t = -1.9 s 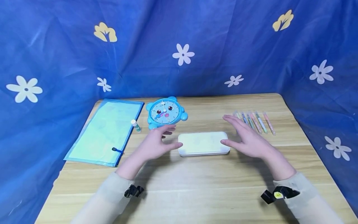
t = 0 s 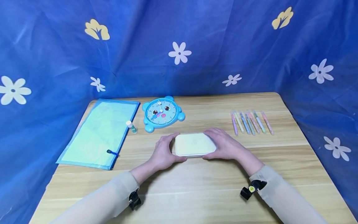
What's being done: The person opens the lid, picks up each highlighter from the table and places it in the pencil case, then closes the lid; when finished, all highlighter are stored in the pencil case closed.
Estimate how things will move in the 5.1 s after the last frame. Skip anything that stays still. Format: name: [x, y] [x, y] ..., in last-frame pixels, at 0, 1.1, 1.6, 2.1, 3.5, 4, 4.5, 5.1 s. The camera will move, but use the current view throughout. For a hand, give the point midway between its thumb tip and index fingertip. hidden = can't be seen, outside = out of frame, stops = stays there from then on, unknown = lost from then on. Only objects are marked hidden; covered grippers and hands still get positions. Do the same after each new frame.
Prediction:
white pencil case: [200, 144] [201, 144] [202, 142] [201, 138] stops
right hand: [194, 145] [201, 139] [209, 129] [211, 120] [209, 114] stops

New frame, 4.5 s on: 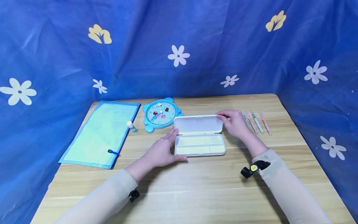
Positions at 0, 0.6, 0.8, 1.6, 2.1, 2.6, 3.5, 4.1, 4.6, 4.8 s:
pink-purple highlighter: [232, 125] [232, 125] [232, 125] [232, 125] [232, 125] [232, 123] [230, 124] [232, 118] [235, 109] [234, 107]
right hand: [207, 115] [207, 116] [207, 115] [217, 113] [223, 117] [225, 126] [224, 130] [228, 125] [232, 117] [231, 115]

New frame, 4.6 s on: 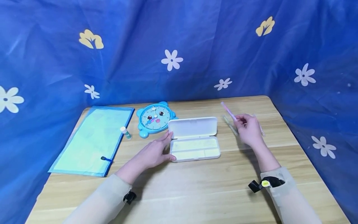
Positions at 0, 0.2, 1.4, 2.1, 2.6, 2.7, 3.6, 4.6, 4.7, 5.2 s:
pink-purple highlighter: [229, 112] [228, 109] [200, 131] [190, 145] [190, 147] stops
right hand: [226, 120] [225, 117] [197, 135] [189, 145] [188, 146] [188, 147] [193, 142] [223, 126] [224, 126] [225, 130]

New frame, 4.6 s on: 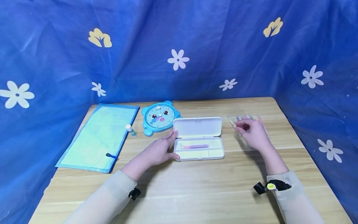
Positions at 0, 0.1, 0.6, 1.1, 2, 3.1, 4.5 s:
yellow highlighter: [234, 125] [234, 125] [234, 126] [233, 126] [235, 109] [206, 132] [194, 145]
right hand: [227, 126] [229, 126] [229, 130] [228, 130] [232, 118] [199, 133] [193, 145]

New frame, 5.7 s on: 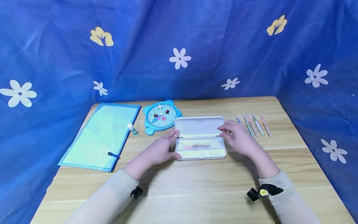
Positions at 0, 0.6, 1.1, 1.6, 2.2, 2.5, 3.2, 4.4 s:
blue highlighter: [240, 122] [240, 122] [240, 122] [243, 126] [239, 126] [243, 121] [233, 116] [195, 140]
right hand: [210, 132] [228, 125] [236, 128] [237, 132] [237, 130] [240, 125] [231, 119] [194, 140]

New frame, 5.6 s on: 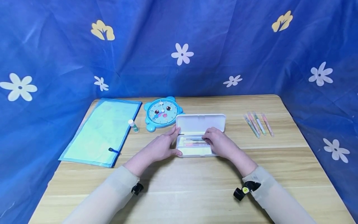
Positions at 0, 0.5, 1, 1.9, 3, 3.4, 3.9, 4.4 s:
gray-teal highlighter: [252, 127] [252, 127] [252, 127] [252, 127] [247, 126] [251, 120] [247, 113] [229, 115]
right hand: [195, 140] [199, 136] [214, 127] [247, 124] [245, 131] [247, 124] [243, 117] [225, 119]

